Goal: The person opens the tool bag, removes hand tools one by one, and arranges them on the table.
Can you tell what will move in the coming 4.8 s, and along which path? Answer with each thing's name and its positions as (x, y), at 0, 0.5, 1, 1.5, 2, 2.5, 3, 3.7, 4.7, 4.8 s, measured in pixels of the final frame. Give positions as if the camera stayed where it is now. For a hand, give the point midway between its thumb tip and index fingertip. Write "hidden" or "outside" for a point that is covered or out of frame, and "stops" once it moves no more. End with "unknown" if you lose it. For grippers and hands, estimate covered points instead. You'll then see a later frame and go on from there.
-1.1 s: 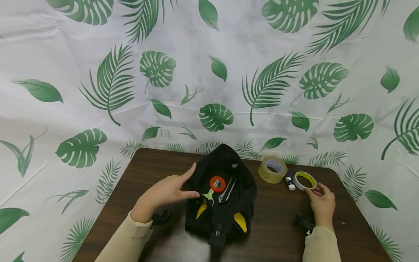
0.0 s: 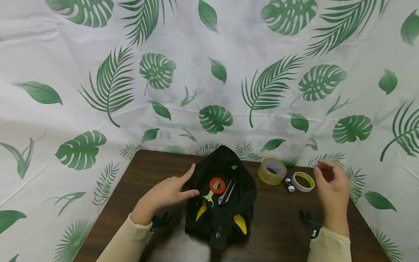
orange tape roll: (217, 186) (217, 186) (217, 186) (217, 186) (216, 186) (215, 187) (216, 185) (211, 179) (235, 176) (240, 176)
right hand: (319, 164) (282, 170) (236, 179) (214, 174) (217, 179) (216, 188) (214, 186) (211, 177) (240, 170) (244, 172)

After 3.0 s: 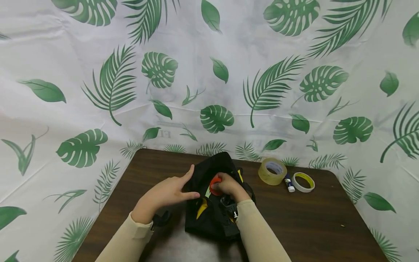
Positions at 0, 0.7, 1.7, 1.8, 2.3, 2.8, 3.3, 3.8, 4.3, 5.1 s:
orange tape roll: (216, 185) (212, 178) (236, 175) (240, 176) (271, 192) (277, 200) (273, 199) (271, 195) stops
right hand: (215, 185) (212, 176) (240, 170) (245, 172) (278, 188) (281, 200) (281, 200) (279, 199) (280, 198) (258, 181)

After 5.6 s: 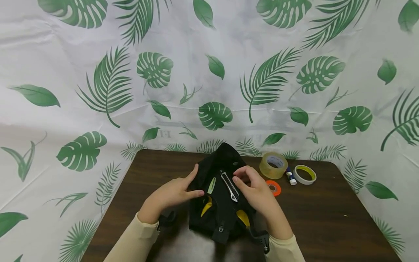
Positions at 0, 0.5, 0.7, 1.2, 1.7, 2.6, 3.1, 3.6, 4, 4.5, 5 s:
black and white utility knife: (230, 186) (230, 186) (230, 186) (227, 185) (226, 184) (220, 177) (219, 181) (243, 171) (263, 179) (291, 196) (298, 203)
right hand: (235, 176) (220, 174) (218, 174) (224, 182) (227, 179) (223, 175) (230, 174) (251, 170) (273, 181) (297, 198) (306, 205)

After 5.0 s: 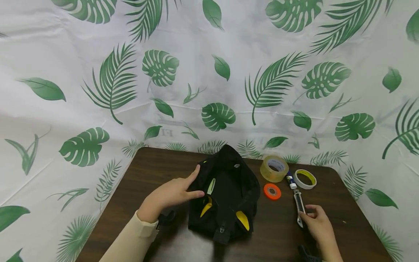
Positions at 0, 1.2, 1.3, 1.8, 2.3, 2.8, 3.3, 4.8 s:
right hand: (305, 210) (307, 203) (304, 202) (281, 197) (244, 179) (223, 169) (217, 170) (218, 193)

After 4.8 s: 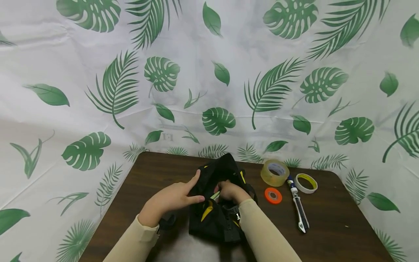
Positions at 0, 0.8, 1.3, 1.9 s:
light green scissors: (215, 195) (213, 190) (227, 183) (264, 186)
right hand: (218, 197) (214, 190) (228, 173) (261, 170)

